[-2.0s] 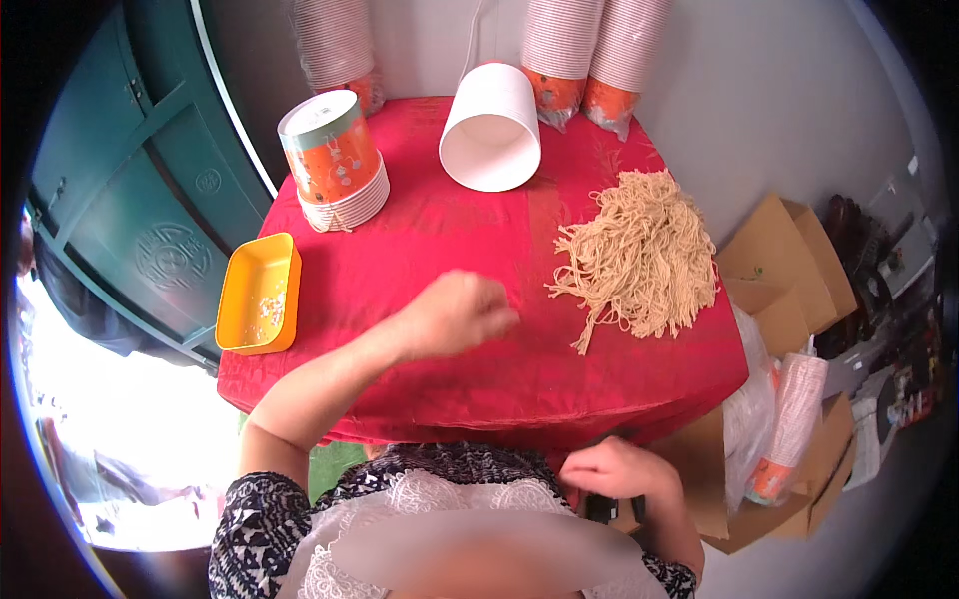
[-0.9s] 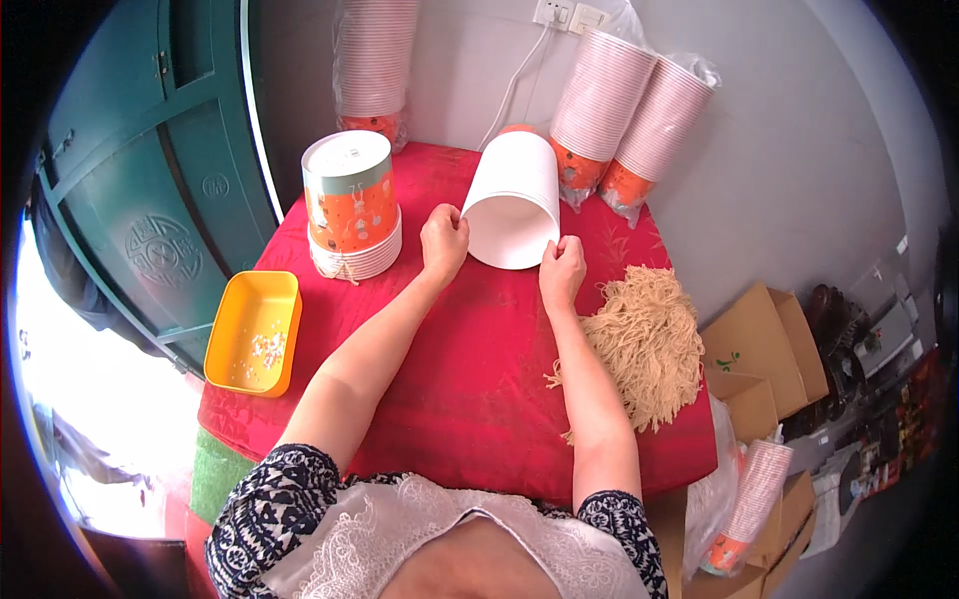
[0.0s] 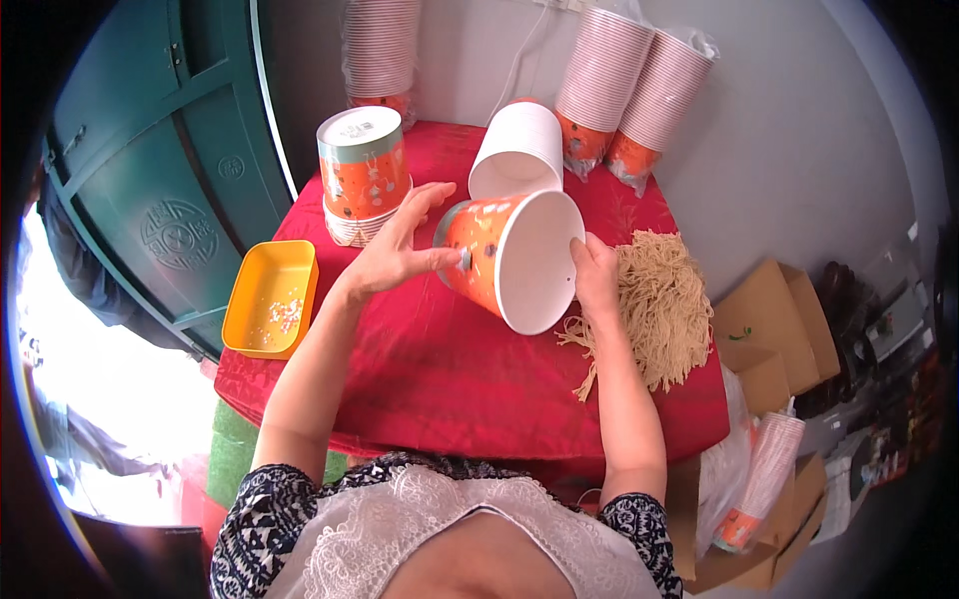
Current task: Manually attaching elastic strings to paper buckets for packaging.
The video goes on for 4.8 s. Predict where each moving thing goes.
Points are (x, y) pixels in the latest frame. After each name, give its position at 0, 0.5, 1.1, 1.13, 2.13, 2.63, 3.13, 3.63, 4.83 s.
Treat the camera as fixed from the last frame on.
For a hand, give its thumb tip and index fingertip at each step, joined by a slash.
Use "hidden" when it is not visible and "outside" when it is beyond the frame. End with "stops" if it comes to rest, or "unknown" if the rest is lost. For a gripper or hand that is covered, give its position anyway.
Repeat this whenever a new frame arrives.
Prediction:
orange printed paper bucket: (512, 259) (502, 246) (467, 250) stops
tan elastic string: hidden hidden hidden hidden hidden (534, 353) (488, 374) (479, 358) (495, 300)
left hand: (460, 248)/(450, 194) (419, 234)/(423, 234) (453, 288)/(448, 262) (449, 284)/(445, 265) (409, 290)/(425, 252) (417, 280)/(429, 256) (468, 367)/(475, 341) (459, 345)/(450, 347) (420, 303)/(408, 316)
right hand: (572, 241)/(562, 246) (563, 253)/(551, 253) (558, 249)/(550, 241) (561, 250)/(550, 244) (560, 333)/(563, 327) (456, 395)/(461, 390) (491, 350)/(491, 313) (475, 359)/(478, 351) (494, 309)/(505, 322)

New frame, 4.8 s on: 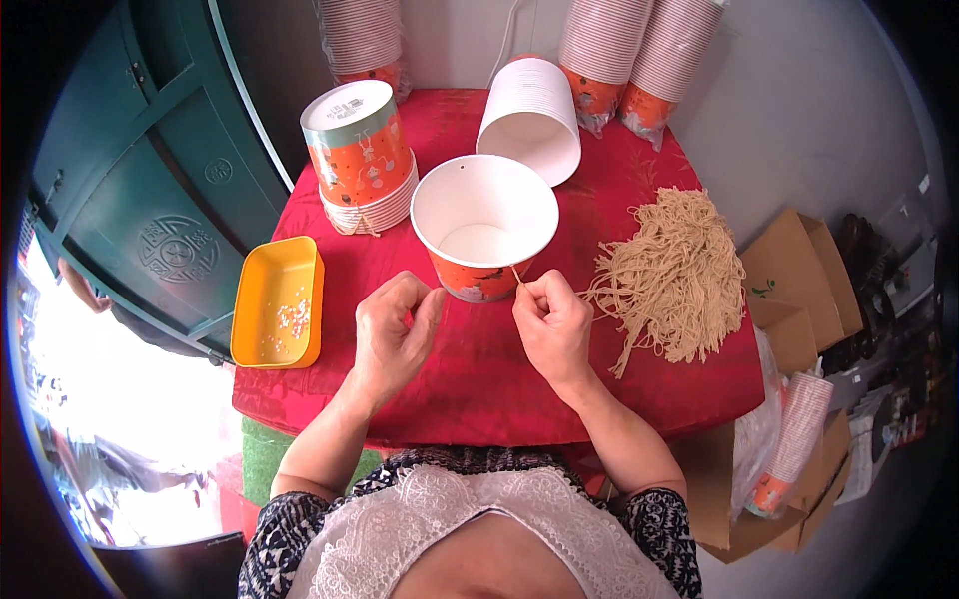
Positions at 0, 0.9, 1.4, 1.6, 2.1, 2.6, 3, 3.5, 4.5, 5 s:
orange printed paper bucket: (484, 226) (484, 218) (454, 212) (438, 229) (434, 237) (435, 239) (436, 240) (434, 240) (448, 234) (442, 235)
tan elastic string: (520, 280) (518, 272) (505, 278) (490, 282) (489, 279) (495, 291) (493, 292) (496, 302) stops
left hand: (437, 293)/(426, 310) (500, 263)/(490, 266) (483, 277)/(475, 277) (467, 283)/(464, 285) (475, 288)/(472, 289) (481, 280)/(479, 288) (491, 294)/(484, 290) (485, 288)/(482, 287) (485, 286)/(480, 288) (479, 293)/(479, 289)
right hand: (519, 289)/(533, 303) (513, 276)/(522, 287) (503, 269)/(506, 290) (485, 275)/(487, 289) (490, 271)/(507, 281) (494, 286)/(504, 290) (497, 287)/(498, 293) (504, 279)/(500, 264) (498, 286)/(501, 288) (500, 286)/(503, 285)

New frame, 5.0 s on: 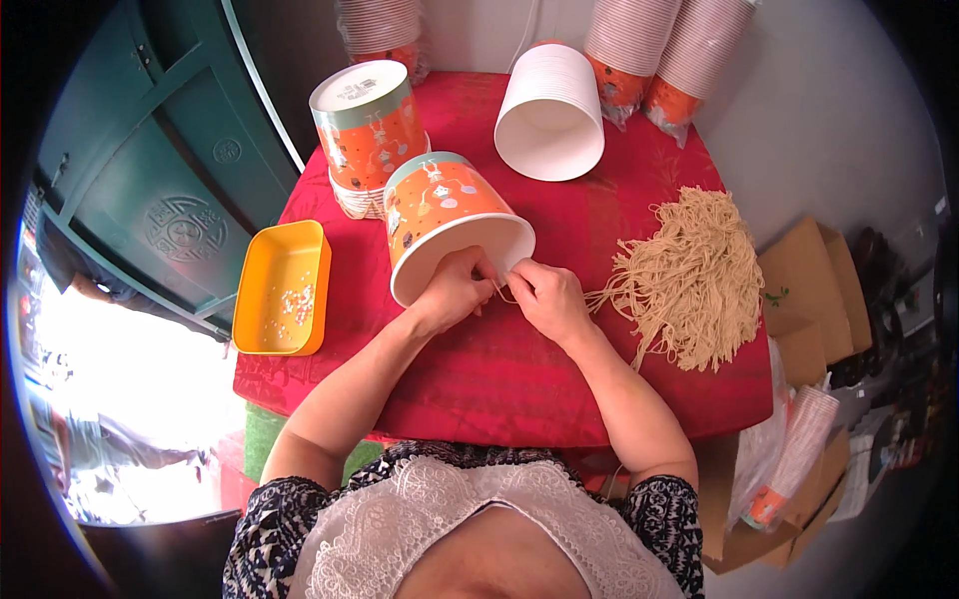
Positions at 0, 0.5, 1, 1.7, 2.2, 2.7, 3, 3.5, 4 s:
tan elastic string: (505, 297) (499, 286) (500, 280) (497, 287) (503, 291) (505, 290) (507, 288) (508, 285) (523, 286)
left hand: (491, 286)/(490, 281) (495, 276)/(499, 262) (485, 276)/(486, 269) (486, 283)/(485, 277) (476, 273)/(473, 271) (494, 281)/(488, 287) stops
right hand: (513, 279)/(516, 279) (513, 273)/(509, 261) (509, 272)/(503, 254) (504, 281)/(507, 276) (512, 289)/(512, 286) (518, 292)/(515, 290) (515, 291)/(515, 289) (514, 287)/(515, 289) (543, 271)/(552, 269)

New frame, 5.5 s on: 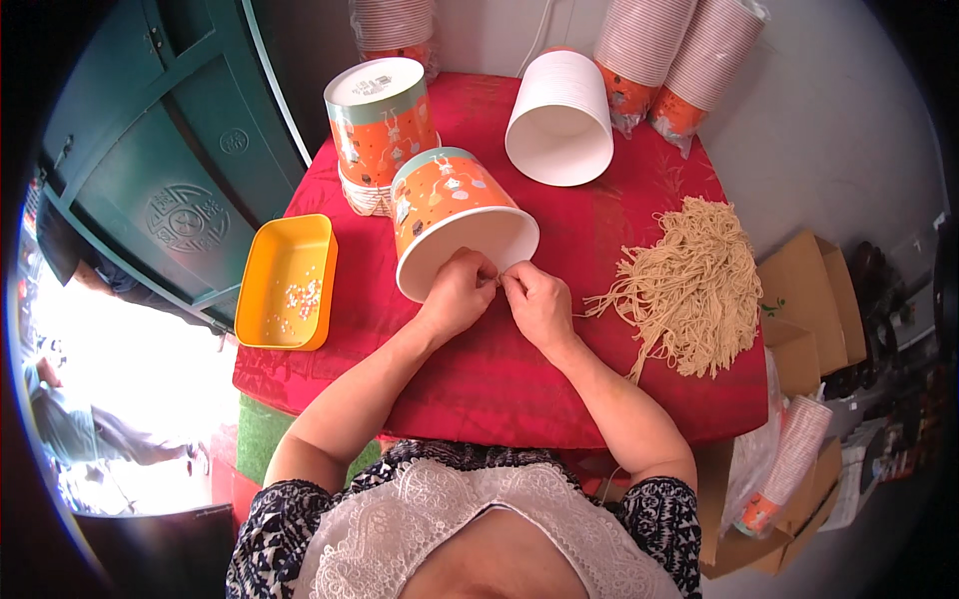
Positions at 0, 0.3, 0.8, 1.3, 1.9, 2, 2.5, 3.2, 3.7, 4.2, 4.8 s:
orange printed paper bucket: (463, 219) (462, 220) (462, 220) (463, 221) (461, 221) (460, 221) (458, 221) (450, 223) (455, 218) (465, 232) (473, 334)
tan elastic string: (501, 279) (501, 280) (500, 280) (497, 283) (497, 282) (498, 284) (499, 282) (499, 287) (506, 284) (520, 276) hidden
left hand: (488, 280)/(487, 273) (488, 285)/(488, 283) (490, 286)/(488, 283) (487, 284)/(488, 281) (482, 288)/(486, 284) (482, 289)/(487, 285) (488, 287)/(487, 285) (483, 281)/(479, 286) (486, 276)/(481, 282) (516, 334)/(511, 328) (440, 411)/(473, 260)
right hand: (507, 276)/(511, 279) (507, 277)/(514, 274) (509, 280)/(510, 278) (504, 287)/(505, 283) (505, 281)/(507, 282) (504, 283)/(506, 283) (504, 283)/(508, 284) (521, 292)/(510, 287) (520, 281)/(521, 282) (537, 249)/(540, 255) (537, 254)/(540, 256)

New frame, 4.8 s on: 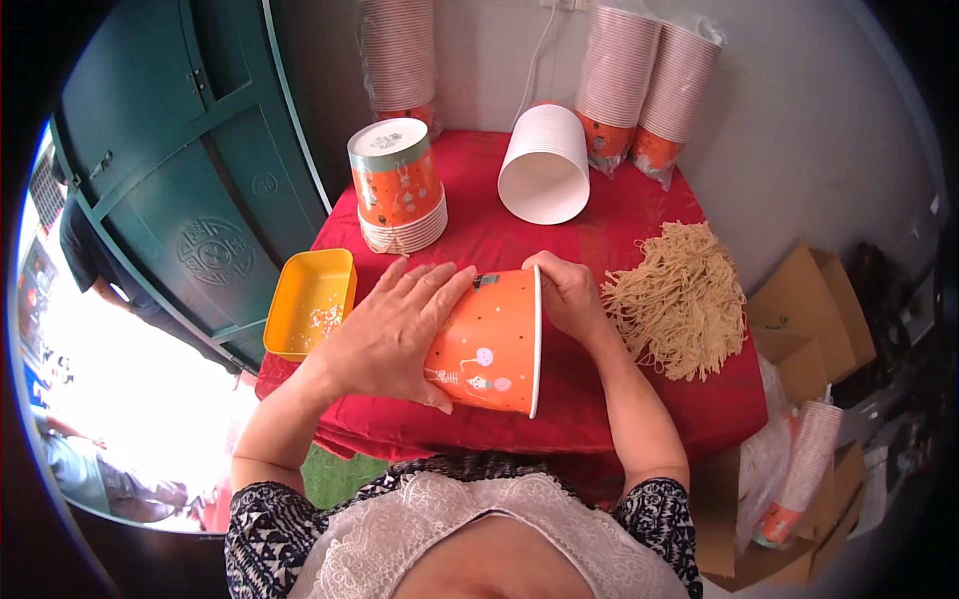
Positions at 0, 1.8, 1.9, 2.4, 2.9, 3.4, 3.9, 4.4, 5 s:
orange printed paper bucket: (472, 340) (431, 293) stops
tan elastic string: hidden (496, 302) (500, 302) (482, 329) (468, 324) (462, 325) (474, 324) (475, 321) (483, 317)
left hand: (443, 404)/(467, 269) (486, 375)/(476, 353) (493, 366)/(489, 353) (465, 374)/(464, 367) (426, 312)/(419, 309) (427, 321)/(432, 317) (449, 343)/(460, 341) (454, 341)/(454, 344) (454, 346)/(451, 344)
right hand: (525, 273)/(528, 275) (616, 342)/(538, 281) (616, 344)/(538, 285) (489, 379)/(488, 361) (477, 370)/(487, 377) (473, 362)/(482, 368) (465, 351)/(475, 354) (468, 349)/(476, 350) (514, 346)/(514, 344)

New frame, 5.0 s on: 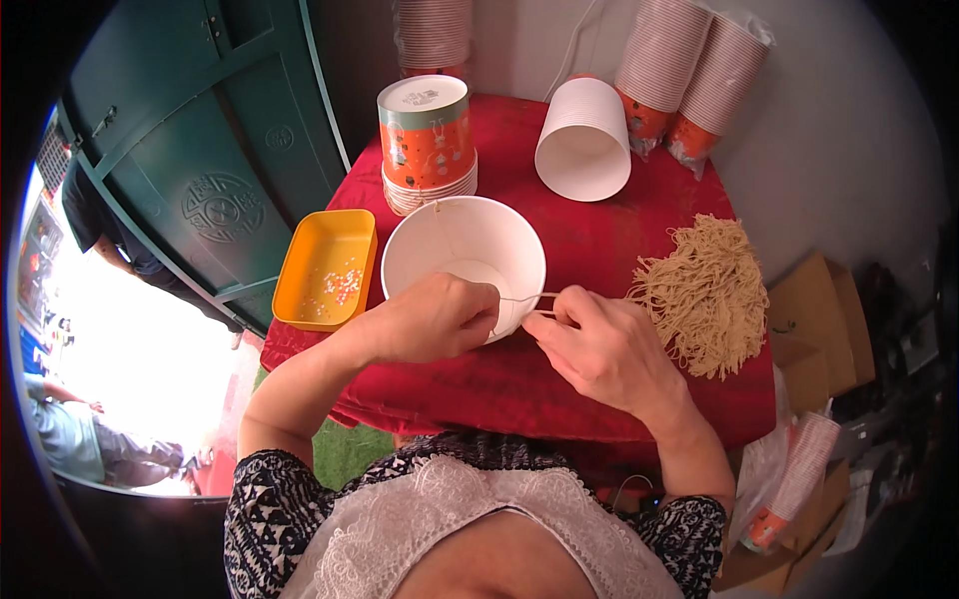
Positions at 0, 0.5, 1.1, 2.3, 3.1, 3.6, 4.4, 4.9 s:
orange printed paper bucket: (463, 268) (504, 222) (520, 228) (500, 226) (494, 229) (500, 230) stops
tan elastic string: (521, 298) (519, 237) (533, 256) (508, 261) (477, 329) (485, 333) (483, 328) (510, 334)
left hand: (487, 326)/(481, 324) (498, 292)/(490, 286) (519, 295)/(520, 285) (526, 290)/(523, 290) (523, 292)/(522, 290) (530, 288)/(526, 284) (523, 298)/(519, 294) (520, 295)/(530, 282)
right hand: (554, 333)/(555, 331) (557, 301)/(563, 305) (550, 304)/(551, 299) (571, 274)/(567, 272) (542, 290)/(541, 274) (538, 288)/(542, 288) (540, 286)/(541, 281) (541, 288)/(538, 277)

